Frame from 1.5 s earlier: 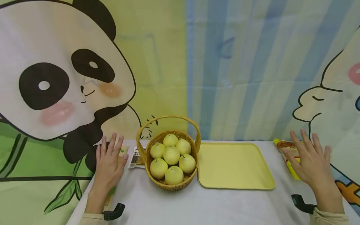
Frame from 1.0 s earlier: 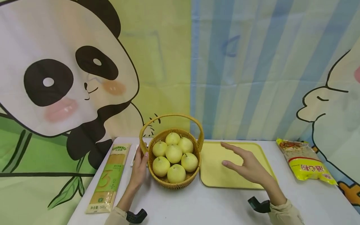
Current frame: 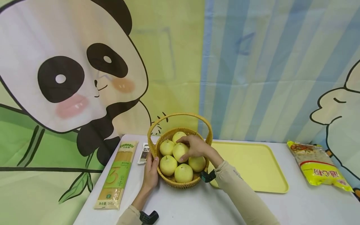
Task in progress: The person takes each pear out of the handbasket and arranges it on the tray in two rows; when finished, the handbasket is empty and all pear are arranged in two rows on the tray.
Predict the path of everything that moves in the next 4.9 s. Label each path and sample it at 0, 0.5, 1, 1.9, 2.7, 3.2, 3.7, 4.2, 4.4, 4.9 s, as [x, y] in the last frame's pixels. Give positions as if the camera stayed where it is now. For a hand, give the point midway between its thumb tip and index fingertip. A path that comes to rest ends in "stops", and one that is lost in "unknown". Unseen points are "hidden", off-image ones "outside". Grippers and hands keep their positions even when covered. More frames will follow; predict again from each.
yellow-green pear: [181, 152] [180, 152] [189, 149] [223, 150] [221, 145] [217, 146] stops
right hand: [176, 152] [175, 152] [183, 148] [219, 148] [217, 143] [213, 143] [213, 144] [216, 136] [218, 132] [207, 142]

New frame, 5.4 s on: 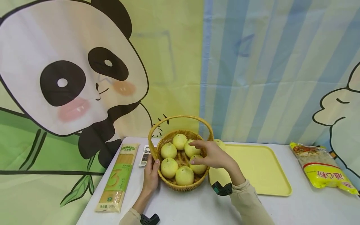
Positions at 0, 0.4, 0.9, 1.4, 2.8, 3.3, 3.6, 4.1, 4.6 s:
yellow-green pear: [198, 164] [198, 164] [197, 164] [197, 163] [194, 159] [203, 158] [212, 153] [235, 144] [238, 144]
right hand: [188, 153] [186, 156] [189, 161] [189, 163] [187, 161] [198, 159] [207, 153] [231, 142] [236, 140]

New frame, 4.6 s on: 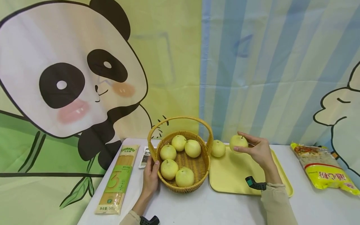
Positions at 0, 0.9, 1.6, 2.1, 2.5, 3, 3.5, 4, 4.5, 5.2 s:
right hand: [237, 141] [232, 144] [230, 144] [232, 140] [236, 132] [222, 137] [192, 146] [183, 141] [181, 140] [183, 149]

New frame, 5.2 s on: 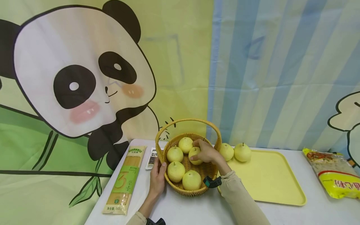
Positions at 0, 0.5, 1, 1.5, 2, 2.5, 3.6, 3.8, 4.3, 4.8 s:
yellow-green pear: [196, 156] [195, 159] [195, 159] [210, 167] [223, 162] [244, 155] [263, 153] stops
right hand: [190, 151] [187, 157] [188, 156] [204, 164] [219, 158] [240, 150] [263, 144] stops

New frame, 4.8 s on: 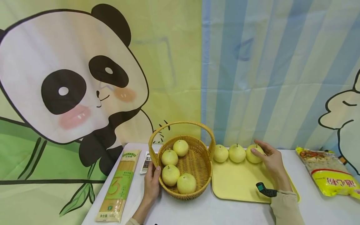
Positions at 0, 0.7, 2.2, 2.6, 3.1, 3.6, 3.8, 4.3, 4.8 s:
yellow-green pear: [186, 184] [186, 184] [186, 184] [186, 184] [187, 183] [188, 176] [190, 172] [198, 168] [205, 166]
right hand: [254, 145] [248, 133] [177, 170] [177, 176] [182, 184] [181, 175] [184, 170] [194, 163] [202, 162]

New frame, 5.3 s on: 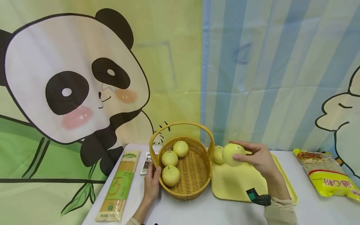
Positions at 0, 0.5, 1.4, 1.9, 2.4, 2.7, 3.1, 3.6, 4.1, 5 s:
yellow-green pear: [233, 154] [269, 148] [273, 156] stops
right hand: [232, 150] [271, 141] [274, 148] [272, 148] [276, 147] [277, 142] [263, 136] [206, 154] [173, 163] [167, 170]

